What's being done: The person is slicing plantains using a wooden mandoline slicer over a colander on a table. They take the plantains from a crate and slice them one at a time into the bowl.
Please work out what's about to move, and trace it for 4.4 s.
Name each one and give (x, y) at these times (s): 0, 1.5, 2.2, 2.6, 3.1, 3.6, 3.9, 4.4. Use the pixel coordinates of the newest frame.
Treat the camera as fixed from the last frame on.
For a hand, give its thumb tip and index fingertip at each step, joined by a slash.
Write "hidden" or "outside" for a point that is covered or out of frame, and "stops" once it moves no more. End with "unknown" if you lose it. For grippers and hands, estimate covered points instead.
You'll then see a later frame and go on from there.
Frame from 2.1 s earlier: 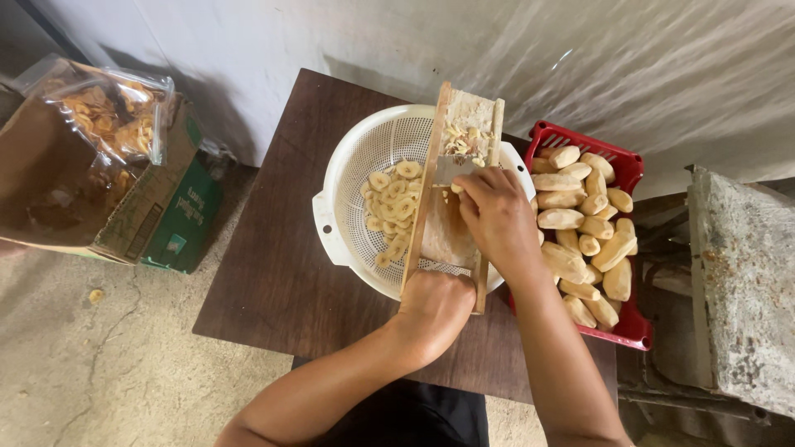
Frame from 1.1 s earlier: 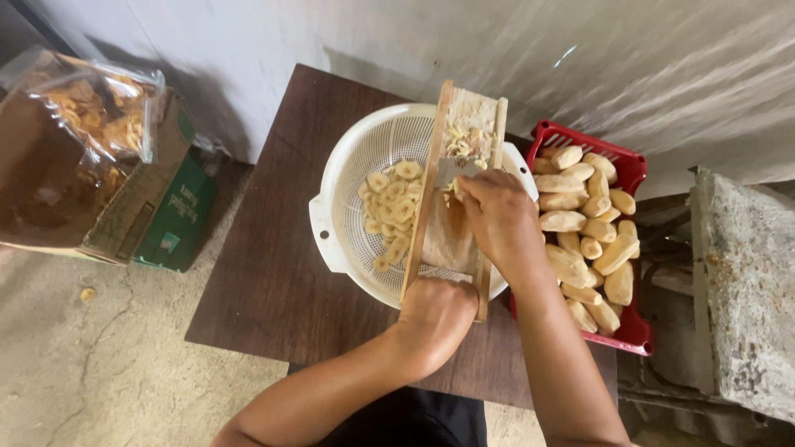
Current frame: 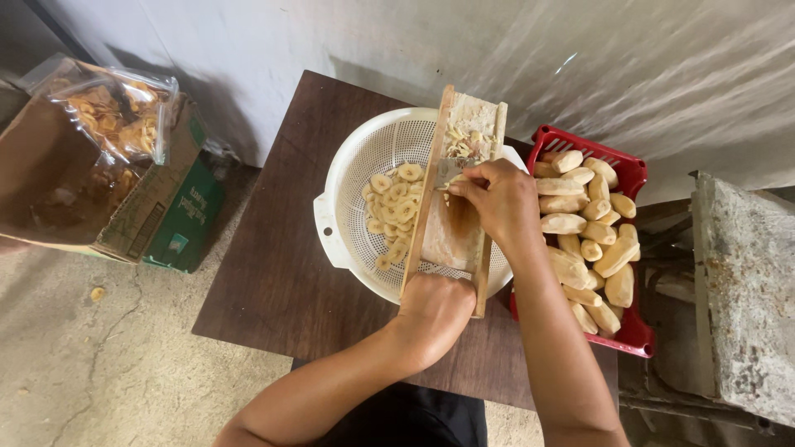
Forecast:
right hand: (457, 186)/(466, 171) (467, 194)/(465, 184) (457, 185)/(461, 171) (446, 193)/(445, 183) (464, 206)/(457, 194) (460, 203)/(460, 190) (461, 188)/(461, 177) (461, 193)/(461, 179)

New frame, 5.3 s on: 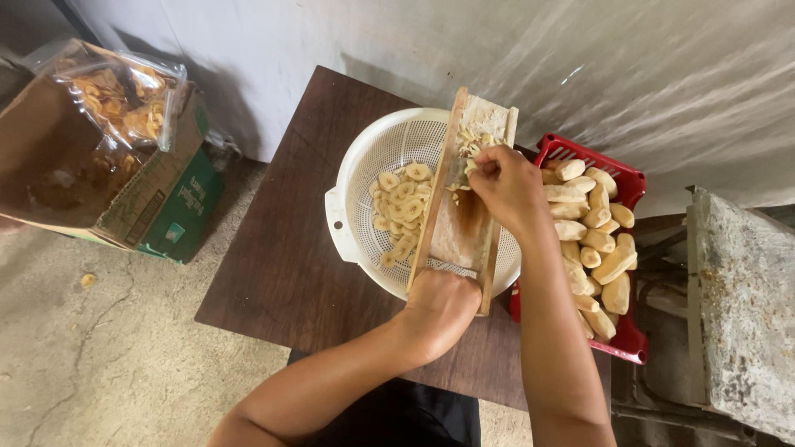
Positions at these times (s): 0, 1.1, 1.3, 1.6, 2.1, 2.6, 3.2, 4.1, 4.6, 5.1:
small peeled plantain piece: (471, 166) (451, 189) (471, 187) (456, 187) (493, 180) (488, 188) (483, 188) (493, 182) (463, 188) (455, 187)
right hand: (473, 174)/(480, 161) (463, 201)/(459, 185) (482, 194)/(479, 181) (465, 197)/(463, 186) (500, 192)/(499, 177) (503, 192)/(502, 184) (489, 194)/(488, 182) (492, 191)/(496, 181) (478, 197)/(474, 185) (475, 193)/(470, 181)

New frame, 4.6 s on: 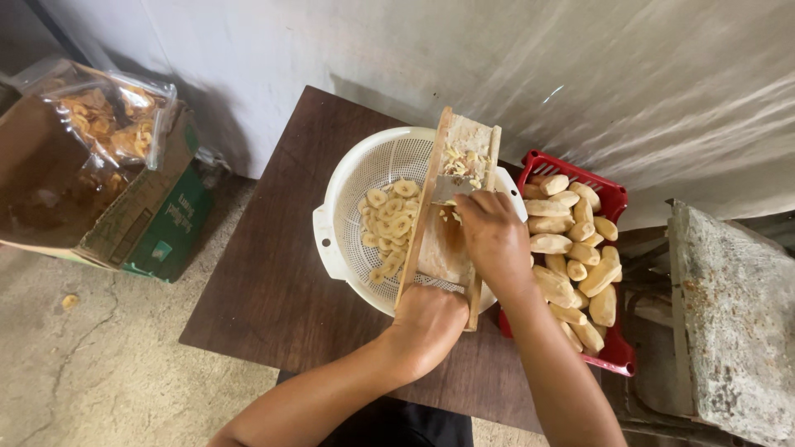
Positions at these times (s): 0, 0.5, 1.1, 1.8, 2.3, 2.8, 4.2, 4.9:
small peeled plantain piece: (451, 202) (443, 201) (462, 199) (444, 201) (437, 223) (464, 207) (521, 223) (481, 157)
left hand: (449, 319)/(447, 323) (447, 321)/(446, 322) (448, 320)/(447, 323) (451, 316)/(448, 320) (448, 317)/(445, 321) (433, 341)/(433, 338) (413, 341)/(403, 324) (416, 324)/(412, 318)
right hand: (465, 211)/(461, 199) (463, 207)/(457, 196) (463, 205)/(465, 197) (454, 208)/(452, 198) (442, 233)/(445, 223) (466, 218)/(464, 208) (530, 227)/(535, 219) (487, 161)/(487, 149)

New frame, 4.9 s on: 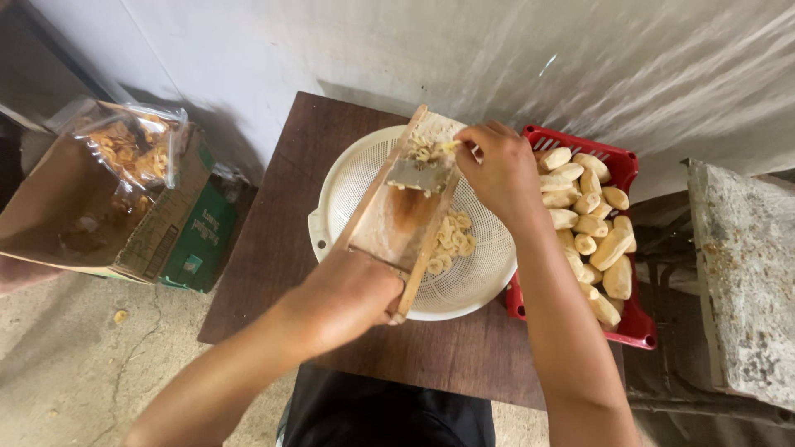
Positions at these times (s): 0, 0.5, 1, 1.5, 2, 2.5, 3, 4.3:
wooden mandoline slicer: (407, 209) (416, 218) stops
small peeled plantain piece: (451, 145) (444, 183) (423, 197) (440, 184) (443, 191) (446, 198) (423, 203) (419, 214)
left hand: (396, 317)/(393, 312) (410, 315)/(405, 319) (421, 316)/(419, 322) (422, 319)/(420, 327) stops
right hand: (457, 149)/(456, 137) (455, 183)/(455, 174) (429, 205)/(429, 198) (449, 191)/(449, 181) (432, 208)/(433, 201) (454, 205)/(450, 194) (436, 206)/(435, 198) (428, 223)/(429, 207)

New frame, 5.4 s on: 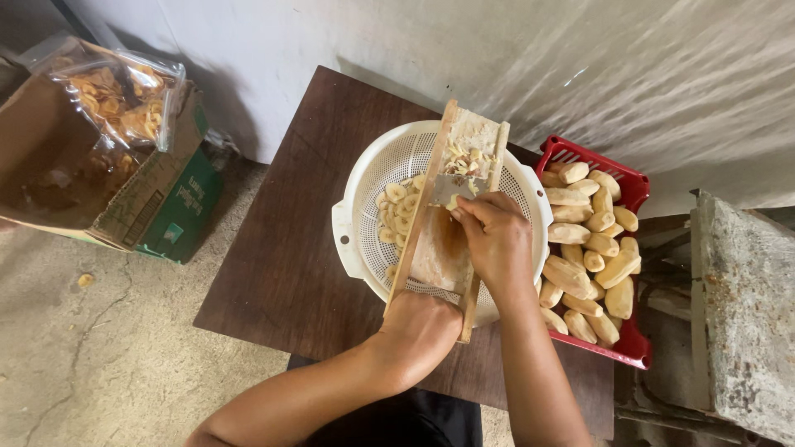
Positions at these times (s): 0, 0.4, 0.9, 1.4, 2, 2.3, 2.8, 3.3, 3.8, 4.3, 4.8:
right hand: (463, 211)/(462, 197) (453, 204)/(461, 197) (445, 202)/(448, 192) (444, 200)/(448, 193) (459, 194)/(462, 187) (446, 208)/(448, 200) (464, 206)/(464, 196) (457, 219)/(458, 213) (453, 213)/(452, 202) (453, 214)/(449, 191) (455, 197)/(455, 186)

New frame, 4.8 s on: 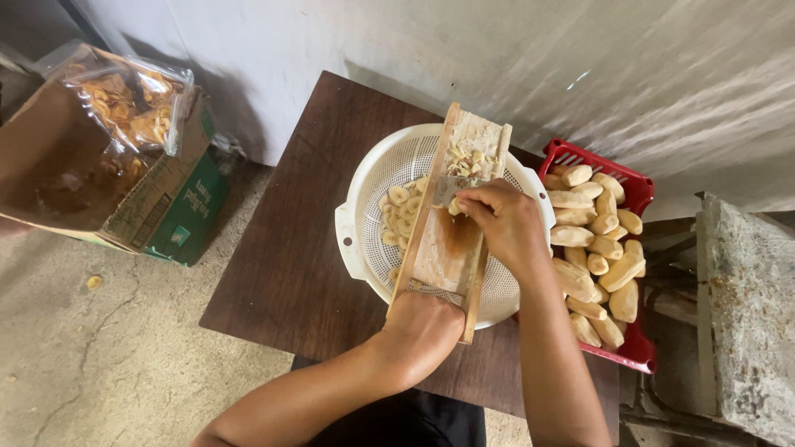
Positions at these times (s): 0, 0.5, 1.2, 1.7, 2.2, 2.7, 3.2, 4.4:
small peeled plantain piece: (455, 206) (458, 204) (473, 193) (470, 219) (467, 204) (470, 206) (465, 203) (462, 193)
right hand: (464, 199)/(464, 189) (463, 203)/(468, 194) (474, 196)/(478, 187) (477, 226)/(475, 213) (475, 207)/(469, 200) (475, 208)/(475, 196) (470, 203)/(474, 196) (463, 205)/(474, 195)

